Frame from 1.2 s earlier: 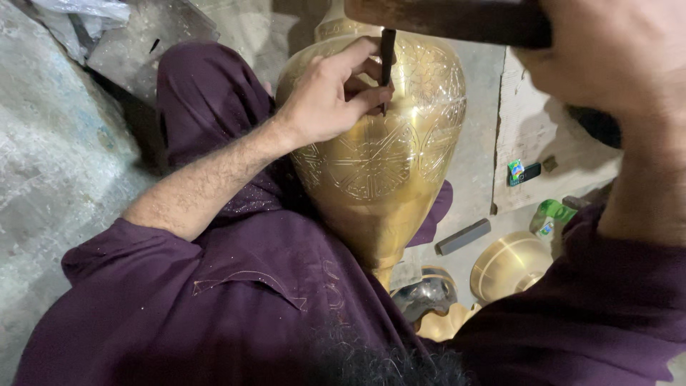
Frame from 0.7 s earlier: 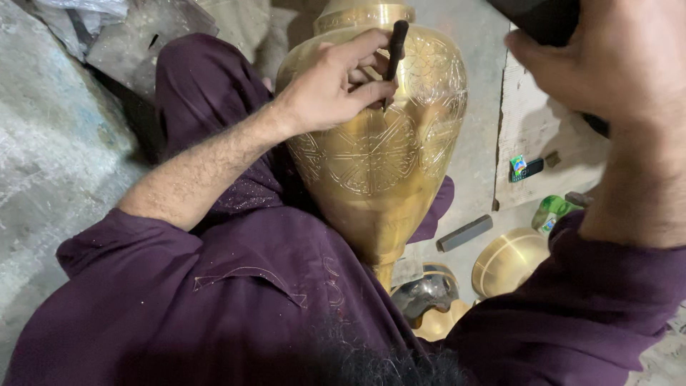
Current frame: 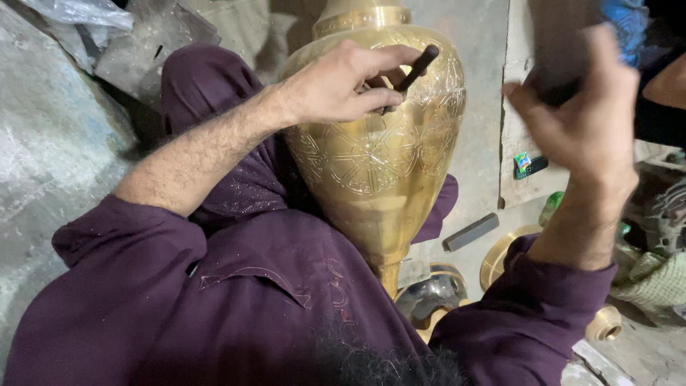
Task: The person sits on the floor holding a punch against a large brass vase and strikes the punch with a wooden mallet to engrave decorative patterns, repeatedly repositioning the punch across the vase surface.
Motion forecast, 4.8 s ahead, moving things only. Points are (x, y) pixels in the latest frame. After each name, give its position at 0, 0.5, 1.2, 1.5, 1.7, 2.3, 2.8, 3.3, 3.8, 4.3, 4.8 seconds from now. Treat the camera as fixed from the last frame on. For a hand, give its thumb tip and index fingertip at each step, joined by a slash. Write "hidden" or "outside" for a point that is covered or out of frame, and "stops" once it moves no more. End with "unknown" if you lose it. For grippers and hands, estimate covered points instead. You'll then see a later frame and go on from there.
dark metal engraving punch: (411, 77) (416, 98) (418, 104) (416, 93) (415, 101) (417, 108) (408, 103) (393, 103) (373, 94) (357, 103) (368, 108)
wooden block mallet: (560, 48) (495, 91) (598, 125) (569, 88) (544, 92) (595, 126) (606, 94) (472, 91) (462, 62) (478, 66) (493, 69)
left hand: (404, 101)/(431, 57) (403, 112)/(444, 80) (402, 121)/(447, 94) (402, 114)/(442, 77) (400, 117)/(440, 85) (398, 125)/(443, 98) (393, 122)/(435, 92) (392, 116)/(426, 79) (377, 111)/(384, 70) (370, 116)/(363, 79) (375, 122)/(372, 85)
right hand: (510, 86)/(556, 45) (514, 130)/(538, 109) (513, 147)/(543, 135) (507, 117)/(543, 112) (495, 119)/(536, 106) (510, 139)/(540, 130) (510, 123)/(546, 114) (492, 122)/(532, 104) (511, 85)/(532, 62) unknown

